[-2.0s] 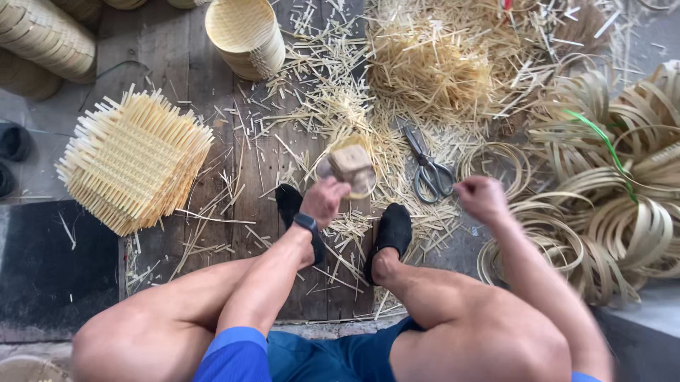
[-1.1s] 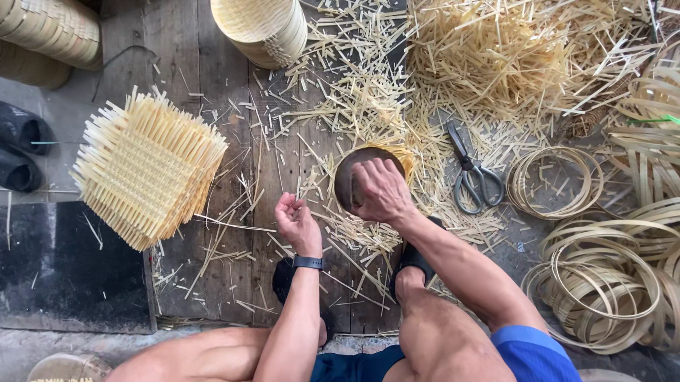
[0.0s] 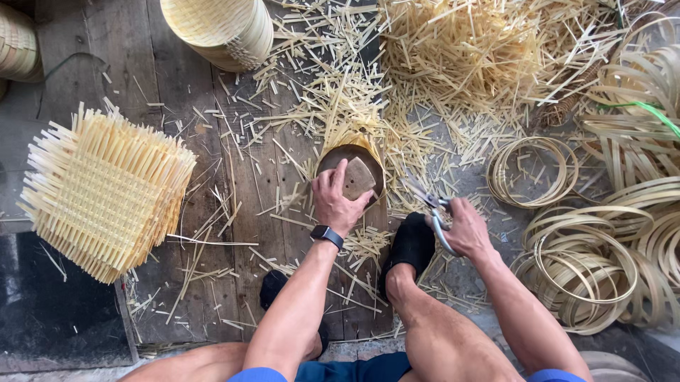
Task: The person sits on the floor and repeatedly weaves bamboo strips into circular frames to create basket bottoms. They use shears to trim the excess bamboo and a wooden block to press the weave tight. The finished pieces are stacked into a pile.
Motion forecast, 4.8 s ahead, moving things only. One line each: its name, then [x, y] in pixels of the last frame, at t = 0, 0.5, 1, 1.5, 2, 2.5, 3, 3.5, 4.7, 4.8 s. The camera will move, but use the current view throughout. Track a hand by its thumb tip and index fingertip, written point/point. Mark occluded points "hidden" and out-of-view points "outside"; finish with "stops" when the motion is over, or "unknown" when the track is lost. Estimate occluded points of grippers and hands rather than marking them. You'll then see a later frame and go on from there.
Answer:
round wooden press block with handle: [352, 177] [352, 180] [354, 180] [349, 183] [349, 184] [344, 185] [347, 187] [343, 185] [345, 188] [346, 192]
metal shears: [436, 209] [409, 183] [405, 173] [401, 170] [407, 174] [406, 173] [398, 173] [392, 173] [413, 170] [431, 159]
left hand: [370, 194]/[343, 160] [370, 198]/[345, 164] [359, 203]/[354, 164] [365, 199]/[331, 161] [355, 213]/[346, 160] [361, 203]/[328, 162] [342, 206]/[346, 163] [358, 201]/[320, 166] [354, 200]/[330, 157] [335, 176]/[312, 153]
right hand: [427, 218]/[448, 209] [415, 191]/[430, 181] [416, 182]/[433, 167] [412, 178]/[426, 167] [411, 183]/[427, 170] [417, 180]/[433, 168] [406, 184]/[425, 171] [403, 185]/[420, 168] [421, 183]/[435, 184] [431, 183]/[449, 180]

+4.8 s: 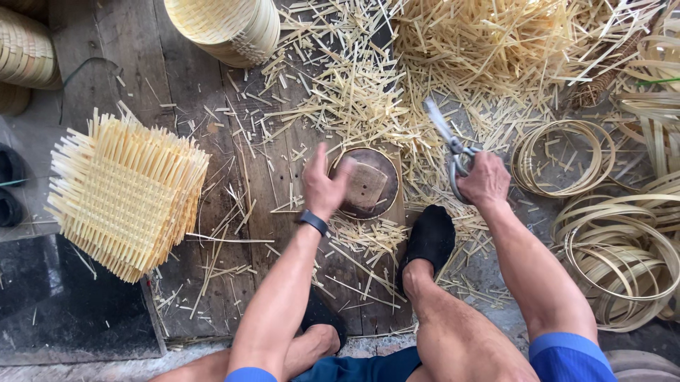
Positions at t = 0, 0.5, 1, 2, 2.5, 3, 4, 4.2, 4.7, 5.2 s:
round wooden press block with handle: [364, 184] [377, 191] [378, 187] [388, 190] [427, 188] [443, 186] [455, 187] [452, 186] [363, 176] [354, 184]
metal shears: [455, 147] [469, 145] stops
woven bamboo basket bottom: [367, 150] [380, 157] [378, 152] [374, 173] [361, 187] [367, 184] outside outside [202, 11] [202, 11]
woven bamboo basket bottom: [126, 194] [126, 194] [126, 194] [126, 194] [126, 194] [126, 194] [126, 194] [126, 194] [126, 194] [114, 187]
left hand: [354, 167]/[329, 145] [361, 164]/[357, 157] [344, 187]/[341, 189] [368, 186]/[363, 172] [315, 184]/[321, 180] [339, 200]/[345, 198] [232, 33]/[237, 29] [235, 31]/[235, 27] [342, 162]/[342, 156] [173, 206]/[116, 189]
right hand: [455, 172]/[475, 168] [406, 172]/[407, 175] [406, 197]/[407, 199] [377, 205]/[401, 180] [438, 202]/[439, 170] [460, 201]/[463, 175] [472, 204]/[477, 181] [469, 203]/[473, 179] [403, 166]/[398, 159] [408, 179]/[402, 185]

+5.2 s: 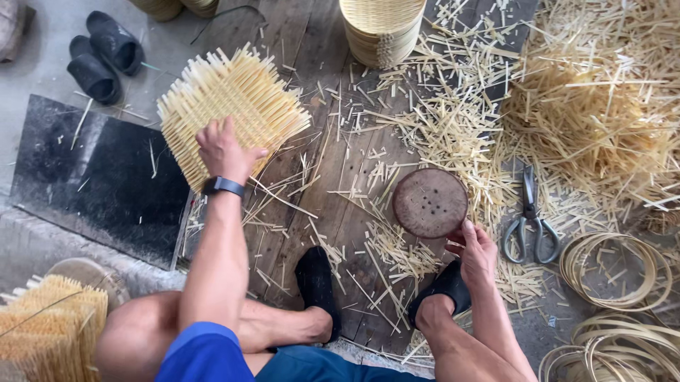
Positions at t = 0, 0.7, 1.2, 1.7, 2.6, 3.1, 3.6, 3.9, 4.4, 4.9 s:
round wooden press block with handle: [429, 203] [432, 230] hidden hidden hidden hidden hidden hidden hidden hidden
woven bamboo basket bottom: [232, 115] [409, 172] [427, 217] [426, 208] [450, 211] stops
thin bamboo hoop: hidden hidden hidden hidden outside [477, 335] [441, 251] [436, 243] [441, 235] [438, 212]
left hand: [269, 151]/[237, 116] [389, 210]/[398, 201] [393, 206]/[387, 197] [399, 199]/[394, 183] [496, 214]/[496, 194] [465, 200]/[465, 261] [423, 191]/[439, 213] [408, 182]/[408, 198] [419, 178]/[408, 195] [408, 190]/[407, 188]
right hand: [468, 222]/[457, 226] [497, 227]/[473, 222] [460, 231]/[464, 222] [519, 236]/[528, 236] outside [480, 281]/[468, 274] [482, 221]/[488, 204] [511, 210]/[489, 208] [499, 208]/[492, 235] [475, 218]/[484, 211]

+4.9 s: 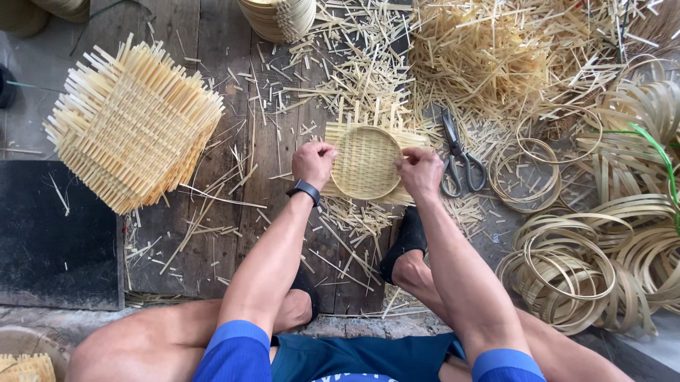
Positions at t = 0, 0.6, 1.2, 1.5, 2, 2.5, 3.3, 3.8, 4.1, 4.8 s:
round wooden press block with handle: hidden hidden hidden hidden hidden hidden hidden hidden [397, 159] [377, 181]
woven bamboo basket bottom: [368, 161] [368, 161] [368, 161] [368, 161] [382, 157] [384, 155] [376, 158] [378, 169] [410, 144] [397, 152]
left hand: [335, 149]/[332, 147] [338, 153]/[331, 151] [339, 153]/[333, 150] [344, 152]/[338, 147] [378, 128]/[375, 124] [372, 125]/[373, 127] [355, 126]/[347, 121] [342, 150]/[337, 145] [383, 155]/[385, 137] [325, 181]/[328, 172]
right hand: [399, 158]/[405, 149] [404, 156]/[408, 153] [403, 157]/[408, 154] [402, 162]/[408, 162] [371, 192]/[373, 190] [368, 191]/[367, 204] [366, 118]/[368, 128] [370, 125]/[377, 128] [507, 169]/[512, 170] [358, 204]/[378, 156]

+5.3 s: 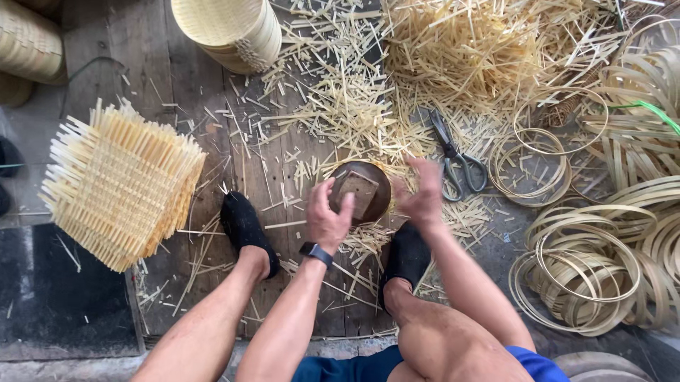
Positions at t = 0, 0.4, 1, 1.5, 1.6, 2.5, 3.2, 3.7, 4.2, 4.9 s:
round wooden press block with handle: [358, 192] [353, 182] [358, 184] [359, 186] [363, 188] [349, 189] [348, 188] [348, 190] [353, 195] [367, 207]
metal shears: [453, 155] [445, 169] [418, 178] [416, 175] [409, 173] [402, 175] [398, 176] [393, 174] [400, 175] [447, 152]
woven bamboo basket bottom: [367, 163] [355, 153] [357, 153] [356, 156] [359, 157] [344, 158] [343, 156] [345, 159] [351, 165] [370, 175]
left hand: [350, 198]/[332, 179] [356, 202]/[350, 165] [374, 199]/[365, 169] [366, 208]/[376, 181] [366, 210]/[380, 184] [356, 210]/[357, 171] [366, 205]/[335, 165] [361, 208]/[352, 168] [351, 217]/[373, 188] [358, 178]/[355, 173]
right hand: [393, 185]/[409, 162] [443, 202]/[458, 190] [432, 181]/[442, 178] [424, 180]/[440, 170] [416, 183]/[435, 170] [418, 181]/[432, 174] [409, 186]/[428, 173] [411, 186]/[423, 175] [415, 184]/[429, 179] [389, 186]/[394, 189]

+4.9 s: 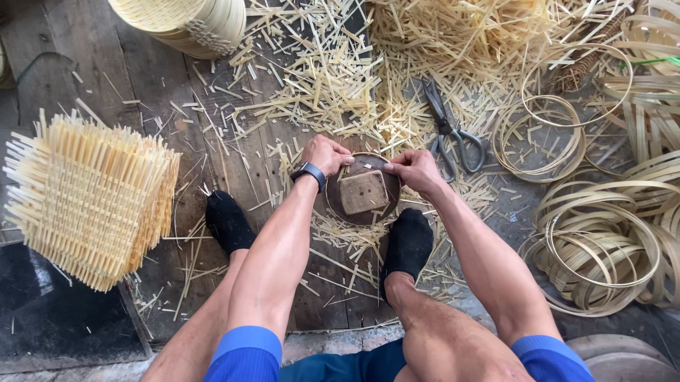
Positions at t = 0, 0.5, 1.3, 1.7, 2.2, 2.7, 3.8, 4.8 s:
round wooden press block with handle: [362, 190] [364, 189] [362, 181] [366, 198] [381, 179] [441, 173] [443, 182] [347, 179]
woven bamboo basket bottom: [363, 155] [363, 154] [359, 147] [360, 178] [368, 159] [331, 176] outside outside
left hand: [351, 159]/[347, 153] [335, 198]/[334, 197] [340, 203]/[341, 204] [330, 201]/[332, 183] [356, 180]/[355, 168] [299, 156]/[299, 157] [174, 6]/[185, 2] [308, 158]/[302, 150]
right hand: [385, 166]/[391, 168] [396, 189]/[396, 191] [398, 181]/[398, 171] [392, 178]/[381, 165] [372, 196]/[406, 169] [464, 182]/[450, 172] [472, 189]/[459, 181] [380, 172]/[375, 161]

